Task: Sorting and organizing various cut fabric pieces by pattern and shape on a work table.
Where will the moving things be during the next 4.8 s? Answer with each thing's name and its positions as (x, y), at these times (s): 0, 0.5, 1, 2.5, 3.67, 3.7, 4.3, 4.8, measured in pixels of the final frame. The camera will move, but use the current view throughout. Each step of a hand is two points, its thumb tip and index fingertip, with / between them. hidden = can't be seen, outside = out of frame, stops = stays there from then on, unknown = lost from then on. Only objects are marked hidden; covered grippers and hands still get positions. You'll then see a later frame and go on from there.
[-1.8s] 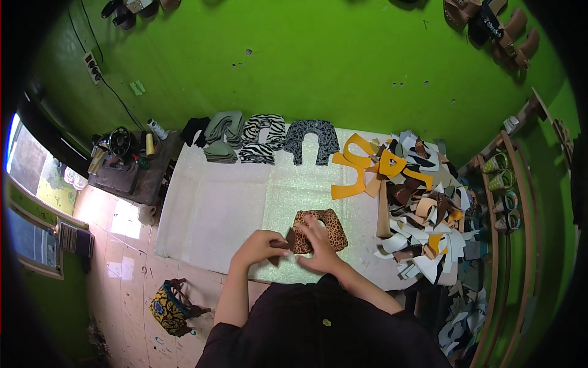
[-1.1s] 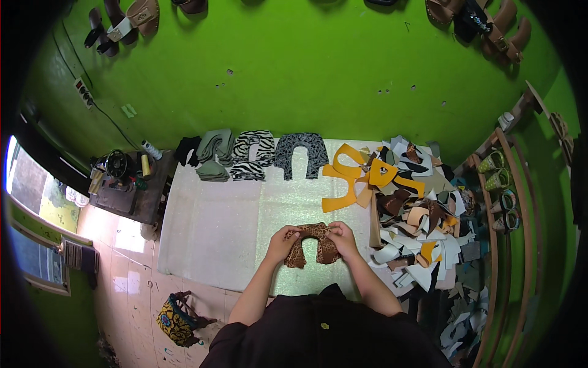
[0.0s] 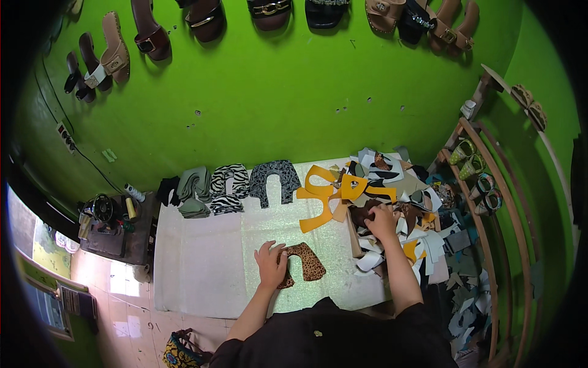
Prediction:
leopard-print U-shaped piece: (363, 215) (391, 213) (415, 207) (316, 265) (310, 255) (311, 260) (291, 249) (293, 251)
left hand: (285, 255)/(283, 246) (288, 249)/(289, 245) (306, 250)/(307, 246) (316, 278)/(314, 269) (298, 266)/(302, 260) (297, 266)/(300, 260) (278, 253)/(279, 254) (281, 255)/(277, 264)
right hand: (372, 218)/(375, 214) (404, 193)/(406, 186) (414, 207)/(411, 203) (334, 252)/(316, 244) (325, 261)/(336, 225) (322, 265)/(334, 225) (311, 247)/(311, 249) (309, 258)/(312, 261)

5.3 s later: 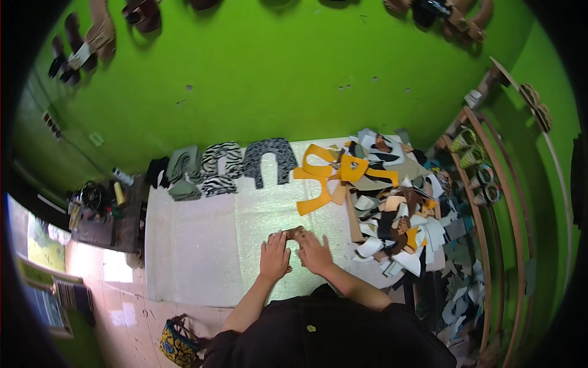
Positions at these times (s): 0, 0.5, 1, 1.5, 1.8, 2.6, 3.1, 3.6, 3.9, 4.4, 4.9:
leopard-print U-shaped piece: (401, 236) (401, 236) (402, 228) (372, 209) (314, 257) (330, 255) (286, 243) (296, 251) (313, 250) (303, 260) (294, 234)
black fabric piece: (387, 224) (387, 224) (387, 224) (393, 196) (328, 223) (319, 269) (391, 226) (388, 234) stops
left hand: (288, 249)/(281, 234) (286, 244)/(281, 228) (292, 240)/(296, 233) (289, 239)/(291, 235) (322, 253)/(319, 237) (309, 250)/(320, 257) (287, 246)/(293, 234) (290, 246)/(288, 234) (297, 251)/(291, 244) (295, 261)/(298, 256) (277, 246)/(280, 236)
right hand: (298, 252)/(300, 233) (338, 237)/(337, 229) (388, 235)/(392, 234) (398, 197)/(395, 190) (326, 231)/(328, 223) (322, 258)/(325, 239) (378, 228)/(408, 204) (296, 270)/(294, 269) (311, 248)/(298, 233) (309, 263)/(307, 249) (308, 237)/(310, 236)

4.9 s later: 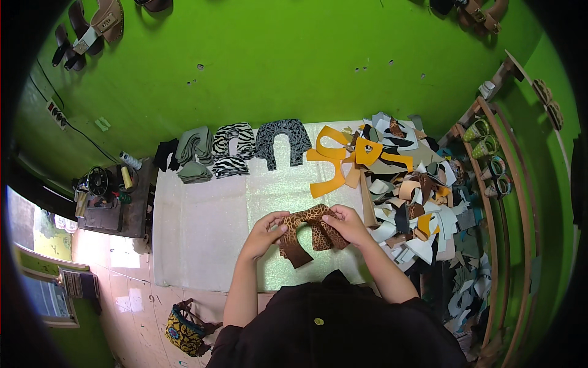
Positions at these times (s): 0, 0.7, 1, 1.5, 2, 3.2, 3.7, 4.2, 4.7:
stack of leopard-print U-shaped pieces: hidden (302, 219) (301, 219) (301, 219) (301, 219) (269, 178) stops
leopard-print U-shaped piece: (308, 217) (302, 216) (301, 216) (301, 217) (301, 218) (268, 176) (265, 173) (269, 172) (270, 173)
left hand: (289, 229)/(292, 219) (292, 228)/(272, 215) (293, 234)/(281, 217) (293, 240)/(277, 235) (294, 241)/(282, 234) (257, 195)/(250, 181) (263, 198)/(261, 184) (274, 199)/(272, 191) (338, 226)/(338, 216)
right hand: (321, 221)/(323, 219) (315, 225)/(326, 209) (309, 234)/(323, 214) (317, 232)/(329, 225) (314, 234)/(324, 226) (281, 200)/(282, 185) (280, 201)/(280, 185) (293, 217)/(294, 202) (370, 230)/(373, 222)

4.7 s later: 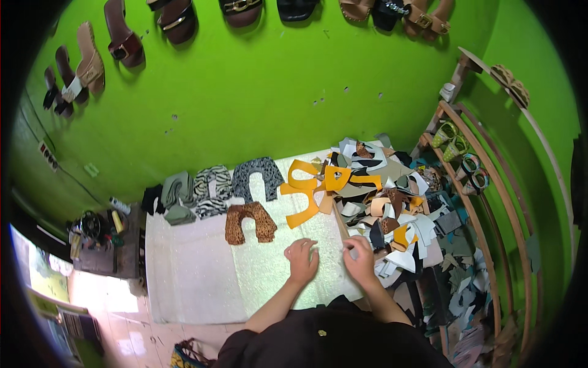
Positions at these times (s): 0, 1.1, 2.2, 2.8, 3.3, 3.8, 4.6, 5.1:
leopard-print half-moon piece with brown back: (390, 224) (367, 227) (317, 266) (313, 268) stops
leopard-print half-moon piece with brown back: (397, 199) (397, 199) (389, 199) (396, 201) (338, 247) (322, 268) (316, 284) (306, 266)
left hand: (315, 252)/(314, 242) (374, 228)/(371, 215) (318, 252)/(310, 239) (348, 241)/(343, 230) (334, 256)/(331, 247) (314, 264)/(316, 261) (313, 292)/(309, 281) (303, 275)/(297, 271)
right hand: (345, 251)/(347, 243) (392, 207)/(392, 203) (402, 206)/(405, 193) (394, 204)/(398, 198) (348, 249)/(344, 244) (326, 270)/(323, 265) (326, 279)/(321, 277) (318, 264)/(315, 259)

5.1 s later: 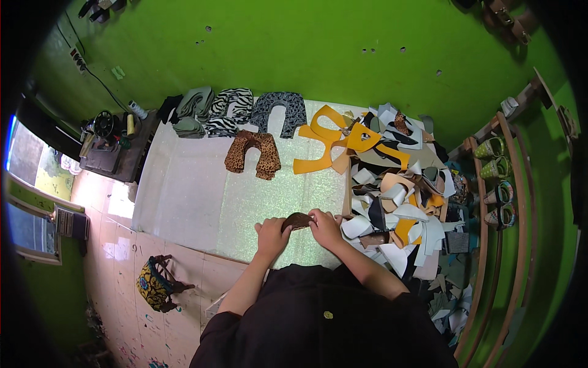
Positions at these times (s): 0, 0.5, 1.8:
left hand: (290, 228)/(286, 221) (290, 232)/(283, 216) (356, 215)/(363, 197)
right hand: (311, 223)/(310, 216) (307, 223)/(306, 215) (392, 127)/(396, 124)

